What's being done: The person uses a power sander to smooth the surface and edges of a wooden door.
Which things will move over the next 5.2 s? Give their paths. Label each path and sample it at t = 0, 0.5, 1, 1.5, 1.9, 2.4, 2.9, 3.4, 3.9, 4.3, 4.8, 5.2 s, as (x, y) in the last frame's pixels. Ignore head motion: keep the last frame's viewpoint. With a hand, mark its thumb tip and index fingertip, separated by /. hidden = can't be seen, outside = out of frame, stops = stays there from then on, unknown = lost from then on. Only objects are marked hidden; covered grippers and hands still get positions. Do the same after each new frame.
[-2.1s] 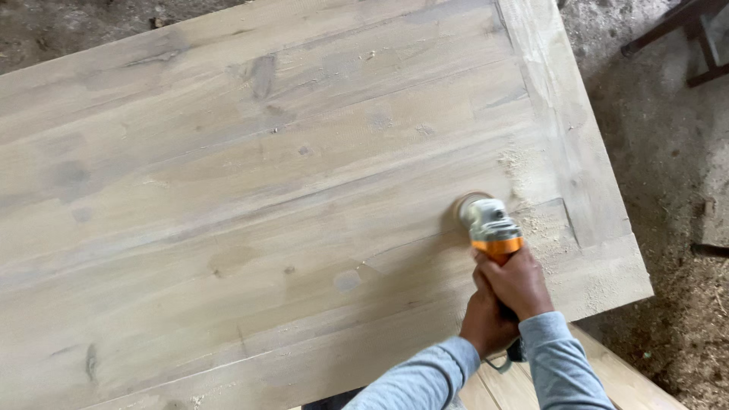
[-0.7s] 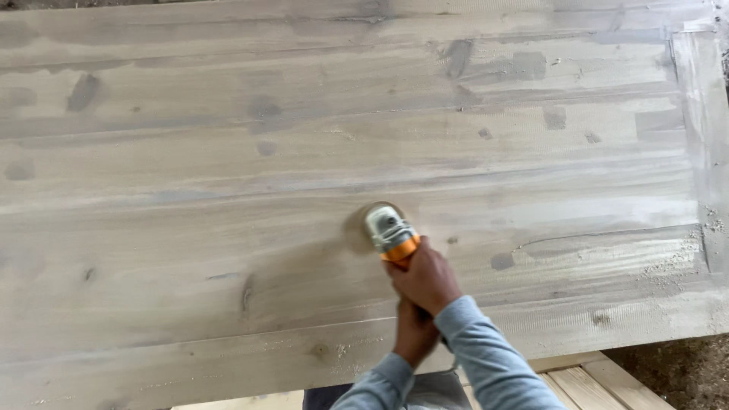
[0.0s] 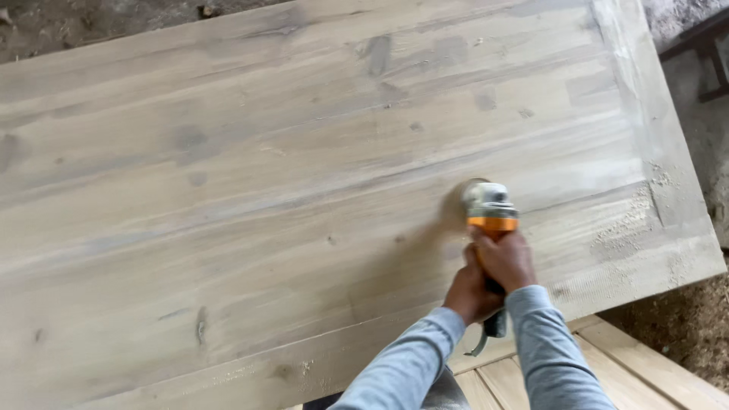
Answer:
orange and silver power sander: (493, 223) (517, 214) (656, 208) (682, 240) (678, 256) (644, 194) (669, 224) (677, 249) (674, 261) (651, 210) (627, 192) (678, 232)
left hand: (514, 291)/(481, 257) (569, 269)/(547, 251) (696, 273)/(647, 239) outside/(687, 273) (692, 317)/(651, 274) (650, 259)/(625, 218) (697, 290)/(658, 252) (713, 320)/(675, 278) (691, 324)/(651, 275) (655, 274)/(634, 227) (645, 258)/(628, 230) (725, 299)/(679, 263)
right hand: (472, 227)/(489, 232) (501, 226)/(529, 221) (635, 211)/(653, 219) (658, 243)/(680, 254) (661, 250)/(666, 266) (627, 191)/(640, 210) (651, 224)/(666, 240) (659, 249)/(674, 265) (657, 254)/(660, 275) (638, 205)/(646, 224) (621, 195)/(638, 204) (663, 234)/(680, 244)

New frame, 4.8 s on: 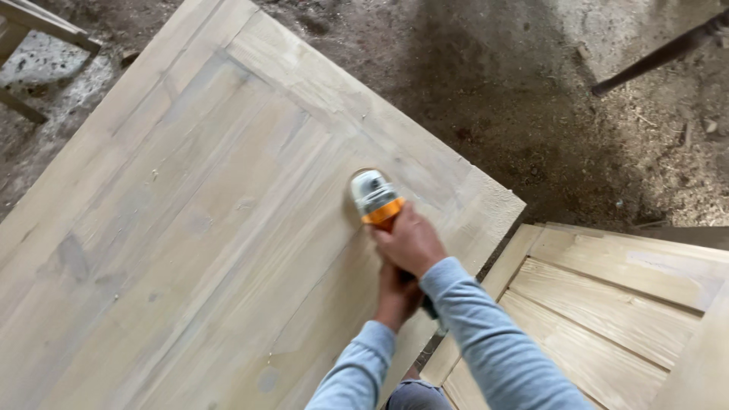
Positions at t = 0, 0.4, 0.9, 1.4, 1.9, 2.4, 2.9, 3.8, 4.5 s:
orange and silver power sander: (383, 212) (446, 222) (395, 232) (338, 285) (283, 382) (344, 321) (379, 277) (437, 198) (328, 317)
left hand: (433, 266)/(412, 240) (504, 278)/(465, 251) (449, 286)/(405, 262) (389, 335)/(348, 315) (364, 389)/(331, 376) (428, 327)/(397, 315) (461, 286)/(424, 274) (493, 237)/(444, 224) (384, 358)/(336, 341)
right hand: (371, 228)/(403, 212) (431, 236)/(463, 224) (380, 249)/(409, 231) (324, 306)/(351, 281) outside/(293, 374) (337, 350)/(353, 315) (376, 302)/(391, 270) (423, 218)/(448, 194) (318, 339)/(338, 306)

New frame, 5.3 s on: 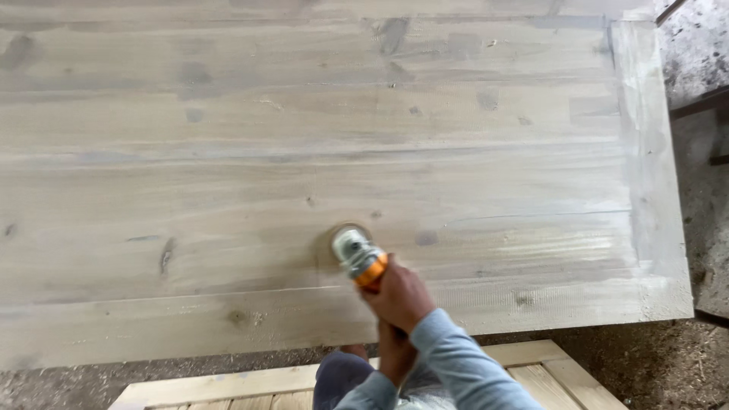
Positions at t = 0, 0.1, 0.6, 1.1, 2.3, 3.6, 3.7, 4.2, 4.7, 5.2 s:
orange and silver power sander: (371, 270) (408, 269) (470, 279) (541, 273) (537, 274) (537, 277) (511, 277) (531, 277) (652, 296) (587, 293)
left hand: (424, 317)/(403, 294) (457, 319)/(442, 300) (523, 335)/(507, 313) (571, 333)/(527, 292) (583, 339)/(568, 316) (565, 345)/(528, 302) (545, 340)/(513, 304) (578, 343)/(560, 322) (679, 366)/(636, 314) (610, 359)/(568, 310)
right hand: (360, 287)/(384, 265) (395, 283)/(416, 270) (456, 290)/(482, 279) (519, 275)/(541, 281) (524, 283)/(548, 279) (522, 283)/(541, 283) (499, 286)/(516, 284) (518, 288)/(538, 282) (625, 294)/(639, 306) (569, 294)/(582, 295)

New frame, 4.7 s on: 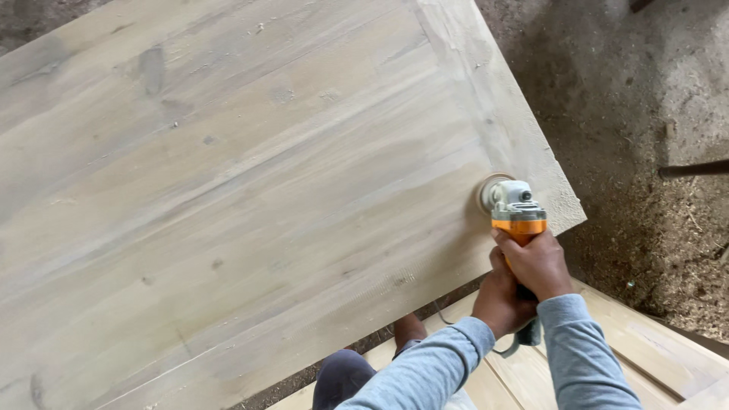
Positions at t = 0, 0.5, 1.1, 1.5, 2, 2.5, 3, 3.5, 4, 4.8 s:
orange and silver power sander: (519, 225) (446, 255) (328, 308) (292, 340) (387, 310) (458, 278) (545, 235) (463, 247) (268, 321) (119, 407)
left hand: (553, 295)/(507, 252) (480, 318)/(437, 279) (373, 363)/(336, 327) (363, 377)/(341, 352) (459, 361)/(438, 333) (528, 332)/(505, 306) (594, 309)/(567, 266) (504, 315)/(450, 269) (308, 376)/(278, 344) outside
right hand: (494, 234)/(521, 235) (425, 265)/(448, 256) (310, 324)/(344, 305) (283, 363)/(303, 335) (375, 334)/(399, 307) (442, 298)/(467, 278) (525, 247)/(554, 237) (443, 259)/(476, 248) (247, 341)/(281, 320) outside/(124, 406)

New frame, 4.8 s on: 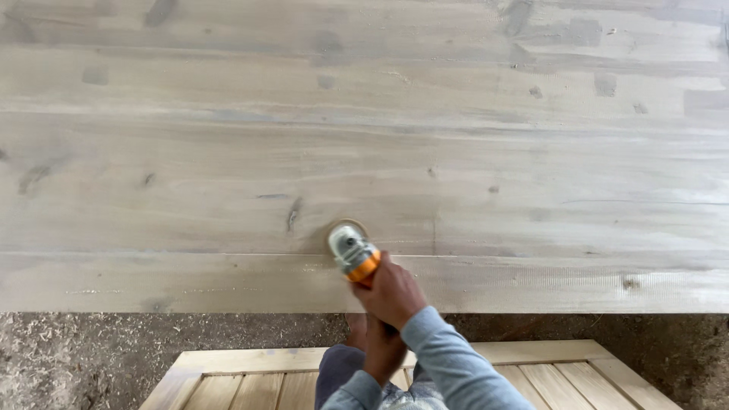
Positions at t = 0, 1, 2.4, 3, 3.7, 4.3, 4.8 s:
orange and silver power sander: (364, 266) (455, 247) (396, 298) (463, 303) (432, 284) (349, 282) (444, 294)
left hand: (415, 315)/(391, 291) (467, 310)/(436, 268) (442, 367)/(425, 335) (499, 380)/(489, 348) (443, 358)/(422, 303) (392, 341)/(378, 312) (484, 368)/(472, 329)
right hand: (352, 283)/(376, 267) (435, 249)/(452, 253) (380, 311)/(409, 300) (443, 310)/(474, 309) (412, 286)/(436, 290) (337, 297)/(363, 287) (424, 304)/(452, 302)

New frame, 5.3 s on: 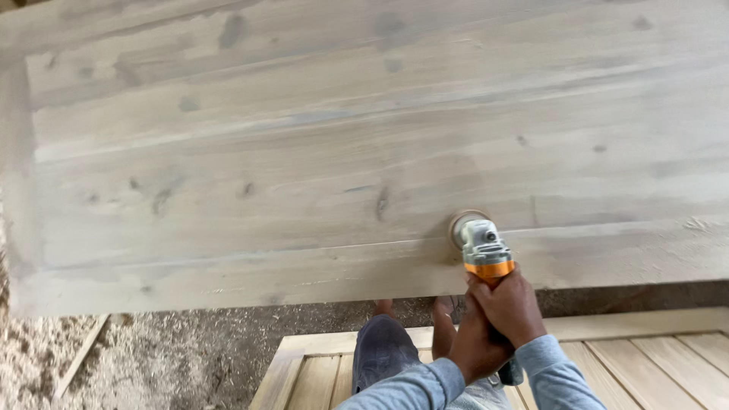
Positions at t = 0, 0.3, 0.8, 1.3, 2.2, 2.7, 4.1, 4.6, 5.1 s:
orange and silver power sander: (490, 269) (396, 268) (397, 246) (359, 243) (369, 241) (416, 232) (425, 247) (427, 243) (449, 253)
left hand: (525, 336)/(497, 290) (441, 317)/(413, 284) (449, 280)/(440, 268) (418, 260)/(410, 253) (428, 255)/(421, 249) (479, 261)/(470, 255) (484, 280)/(470, 266) (487, 278)/(467, 264) (511, 283)/(497, 272)
right hand: (470, 275)/(498, 271) (382, 282)/(411, 268) (382, 265)/(403, 239) (358, 266)/(370, 234) (367, 262)/(379, 230) (405, 253)/(424, 225) (412, 267)/(431, 241) (415, 260)/(437, 238) (439, 272)/(458, 245)

